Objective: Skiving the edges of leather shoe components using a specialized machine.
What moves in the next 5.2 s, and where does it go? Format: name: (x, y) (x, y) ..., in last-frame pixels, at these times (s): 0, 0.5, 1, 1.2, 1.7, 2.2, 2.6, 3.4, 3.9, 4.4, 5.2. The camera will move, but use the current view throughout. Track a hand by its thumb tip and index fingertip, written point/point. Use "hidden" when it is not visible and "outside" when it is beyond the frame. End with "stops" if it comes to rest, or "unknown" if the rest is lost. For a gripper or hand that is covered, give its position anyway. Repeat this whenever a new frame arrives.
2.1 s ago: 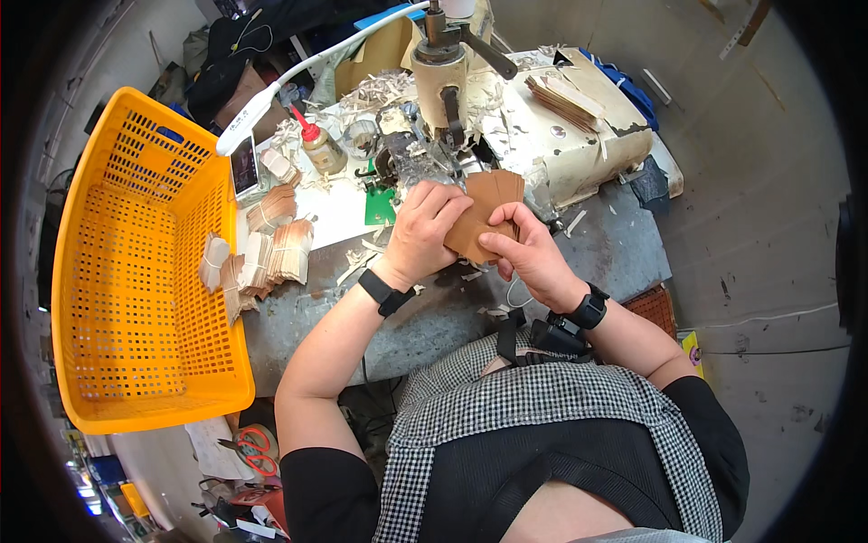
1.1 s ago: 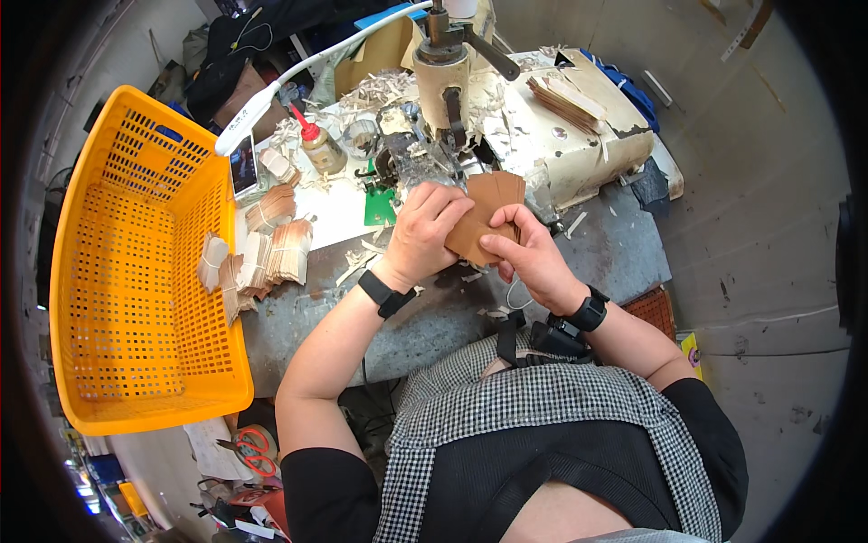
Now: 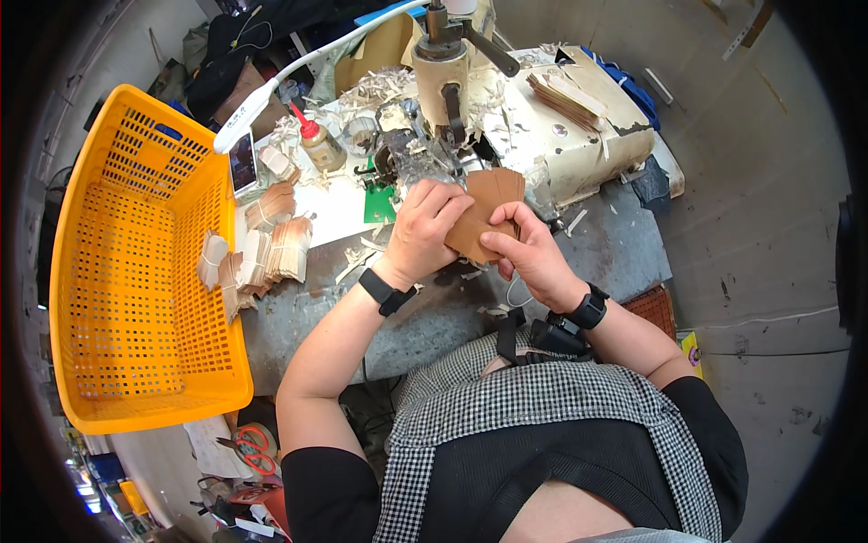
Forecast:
left hand: (460, 229)/(469, 202) (461, 230)/(470, 202) (462, 231)/(472, 203) (463, 232)/(472, 204) (465, 233)/(475, 206) (462, 233)/(475, 205) (460, 231)/(475, 203) (454, 236)/(474, 207) (435, 224)/(453, 197) stops

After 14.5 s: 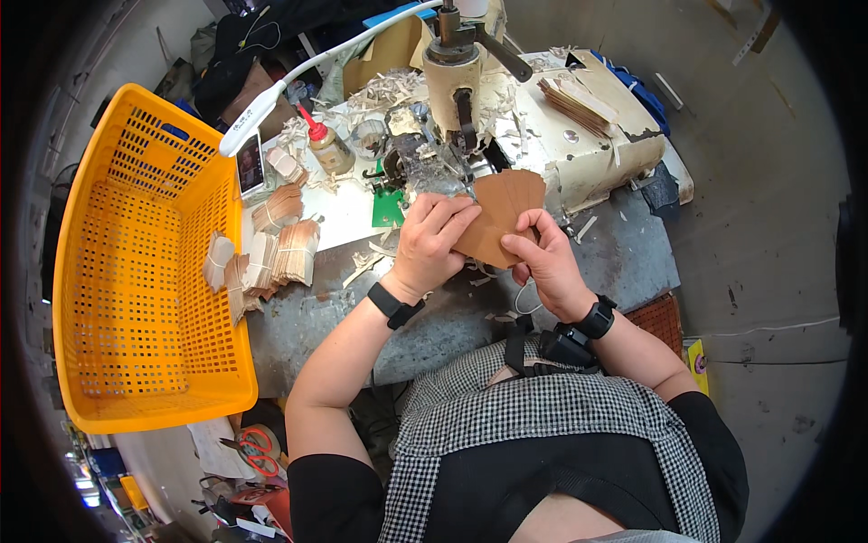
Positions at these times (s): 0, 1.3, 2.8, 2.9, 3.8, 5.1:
left hand: (460, 236)/(476, 208) (445, 233)/(471, 208) (451, 229)/(469, 204) (451, 230)/(469, 204) (440, 231)/(462, 208) (369, 159)/(373, 139)

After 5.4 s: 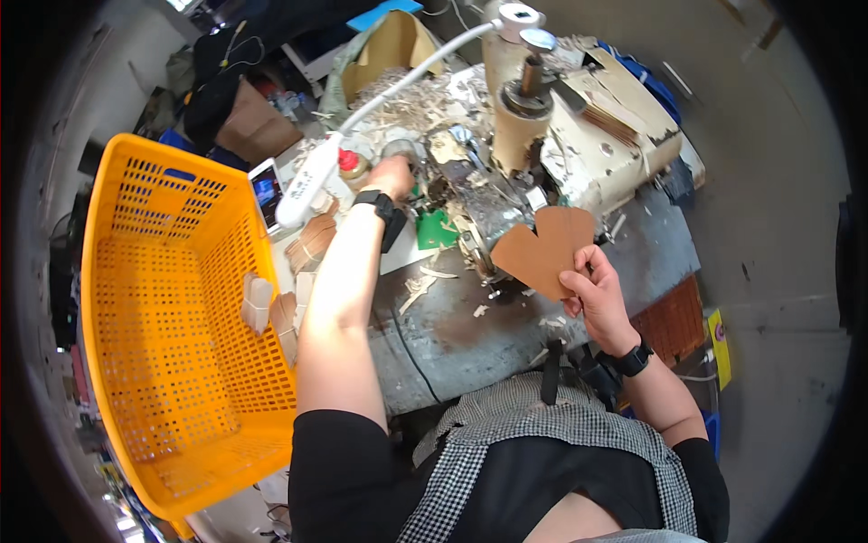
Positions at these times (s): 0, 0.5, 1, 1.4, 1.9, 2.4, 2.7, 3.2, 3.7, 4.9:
large stack of brown leather pieces: (545, 251) (552, 245) (554, 237) (537, 235) (545, 235) (546, 234) (546, 235) (549, 235) (553, 231) (602, 299)
left hand: (403, 181)/(407, 164) (507, 267)/(529, 234) (500, 258)/(532, 231) (488, 249)/(521, 226) (490, 255)/(524, 227) (490, 254)/(521, 227) (492, 253)/(519, 230) (495, 254)/(524, 231) (500, 247)/(523, 227) (582, 302)/(602, 282)
right hand: (564, 273)/(580, 267) (558, 265)/(573, 261) (561, 255)/(577, 250) (547, 255)/(562, 249) (553, 256)/(571, 249) (553, 255)/(571, 249) (554, 254)/(573, 248) (555, 254)/(572, 250) (556, 255)/(574, 251) (600, 310)/(613, 289)

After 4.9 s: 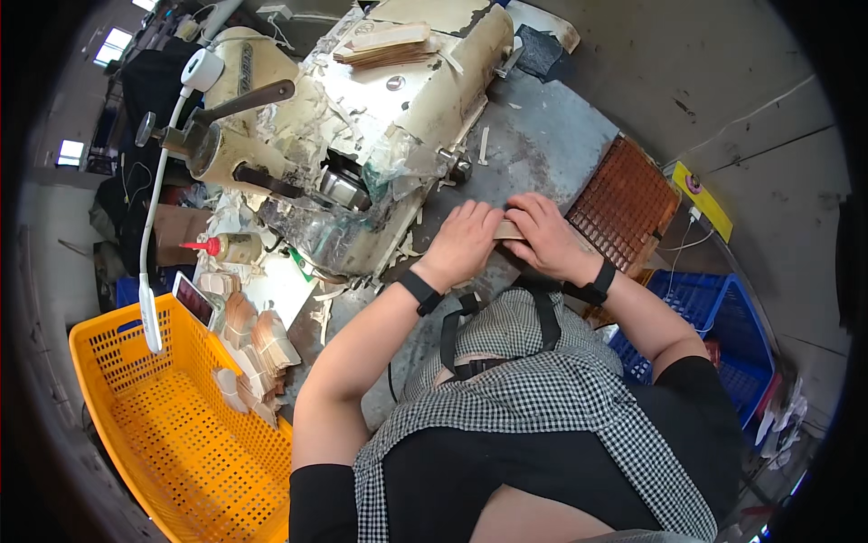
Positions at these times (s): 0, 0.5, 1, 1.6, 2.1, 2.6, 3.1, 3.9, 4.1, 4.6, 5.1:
large stack of brown leather pieces: (509, 228) (432, 249) (340, 274) (334, 270) (338, 271) (341, 267) (337, 270) (334, 270) (338, 253) (349, 244) (348, 244)
small bunch of brown leather pieces: hidden hidden hidden (386, 179) (382, 168) (384, 171) (391, 177) (387, 181) (390, 210) (376, 197) (380, 199)
left hand: (490, 242)/(499, 210) (427, 247)/(424, 231) (323, 258)/(331, 264) (319, 250)/(324, 258) (321, 255)/(327, 256) (324, 252)/(330, 253) (319, 253)/(324, 260) (313, 256)/(320, 260) (318, 240)/(322, 248) (334, 235)/(334, 241) (334, 239)/(333, 243)
right hand: (512, 241)/(512, 212) (440, 223)/(444, 208) (419, 177)/(419, 165) (389, 178)/(362, 168) (383, 173)/(369, 160) (384, 174)/(366, 160) (392, 178)/(377, 165) (390, 185)/(365, 174) (389, 196)/(365, 190) (383, 184)/(363, 177) (381, 183)/(368, 177)

